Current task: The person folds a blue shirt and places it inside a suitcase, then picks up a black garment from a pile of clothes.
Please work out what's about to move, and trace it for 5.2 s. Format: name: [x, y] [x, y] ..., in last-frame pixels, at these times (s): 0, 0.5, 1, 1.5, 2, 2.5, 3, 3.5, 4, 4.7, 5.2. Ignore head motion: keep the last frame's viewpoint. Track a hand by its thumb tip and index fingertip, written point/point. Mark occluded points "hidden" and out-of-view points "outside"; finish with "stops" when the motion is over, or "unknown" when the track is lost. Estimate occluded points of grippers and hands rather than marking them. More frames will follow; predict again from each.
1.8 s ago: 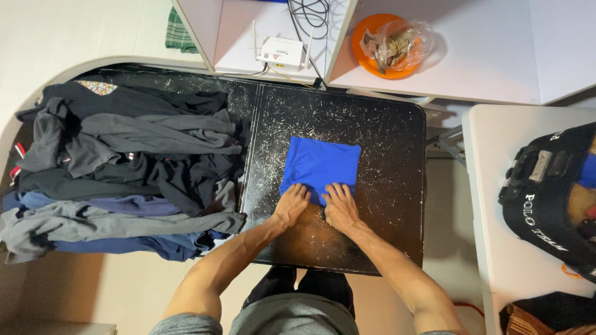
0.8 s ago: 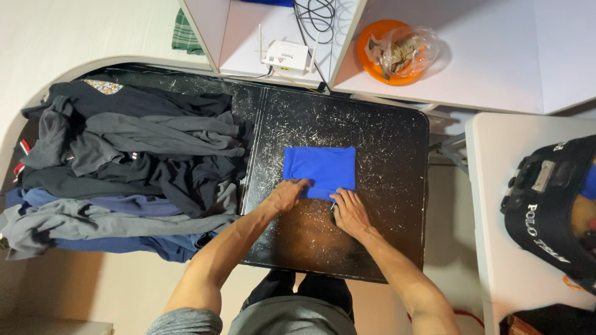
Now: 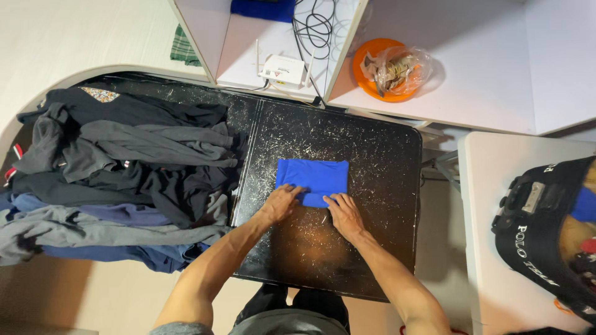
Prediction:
blue shirt: [312, 182] [312, 180] [310, 177] [311, 182] [311, 181] [310, 180] [319, 185] [343, 203] [380, 203] [474, 221] outside
left hand: [294, 205]/[303, 189] [296, 195]/[303, 183] [290, 191]/[296, 180] [291, 186]/[291, 179] [297, 181]/[299, 171] [290, 200]/[295, 168] [292, 204]/[306, 172] [313, 217]/[316, 193] [355, 194]/[364, 181] [432, 198]/[453, 185] [557, 216]/[589, 204]
right hand: [330, 208]/[325, 197] [326, 207]/[329, 193] [331, 186]/[334, 174] [329, 195]/[330, 177] [327, 184]/[329, 165] [309, 192]/[302, 165] [336, 194]/[328, 170] [359, 212]/[357, 197] [404, 215]/[405, 200] [487, 252]/[521, 235] outside

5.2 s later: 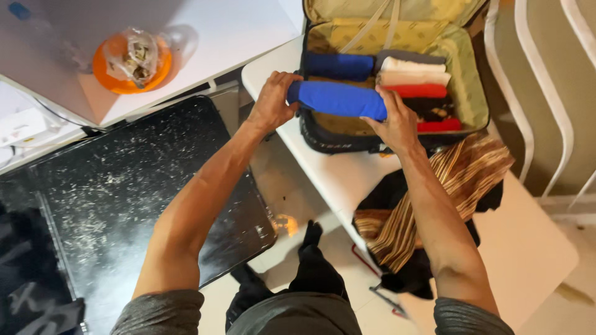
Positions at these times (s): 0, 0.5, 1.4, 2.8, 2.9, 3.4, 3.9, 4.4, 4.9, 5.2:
blue shirt: [337, 100] [373, 74] [345, 78] [350, 77] [352, 75] [356, 75] [356, 75] [356, 75] hidden hidden
left hand: [297, 103]/[302, 79] [339, 92]/[347, 64] [340, 104]/[338, 96] [320, 76]/[323, 52] [319, 78]/[323, 53] [347, 64]/[345, 32] [272, 112]/[251, 91] [164, 217]/[131, 208] [69, 306]/[25, 313] [22, 324]/outside
right hand: [362, 119]/[377, 86] [397, 86]/[405, 56] [382, 73]/[382, 63] [371, 84]/[380, 53] [371, 82]/[387, 48] [367, 73]/[378, 39] [291, 85]/[287, 64] [170, 190]/[156, 169] [68, 270]/[42, 254] [18, 285]/outside

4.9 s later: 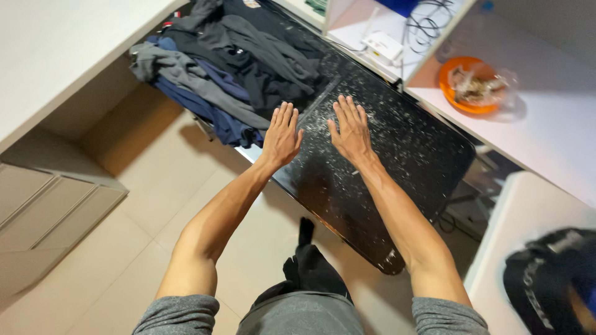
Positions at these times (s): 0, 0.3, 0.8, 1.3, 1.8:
left hand: [302, 131]/[295, 109] [281, 107]/[271, 86] [270, 91]/[261, 71] [257, 68]/[252, 49] [262, 37]/[260, 48]
right hand: [330, 122]/[336, 103] [308, 96]/[311, 77] [298, 85]/[299, 67] [290, 51]/[298, 38] [291, 27]/[288, 28]

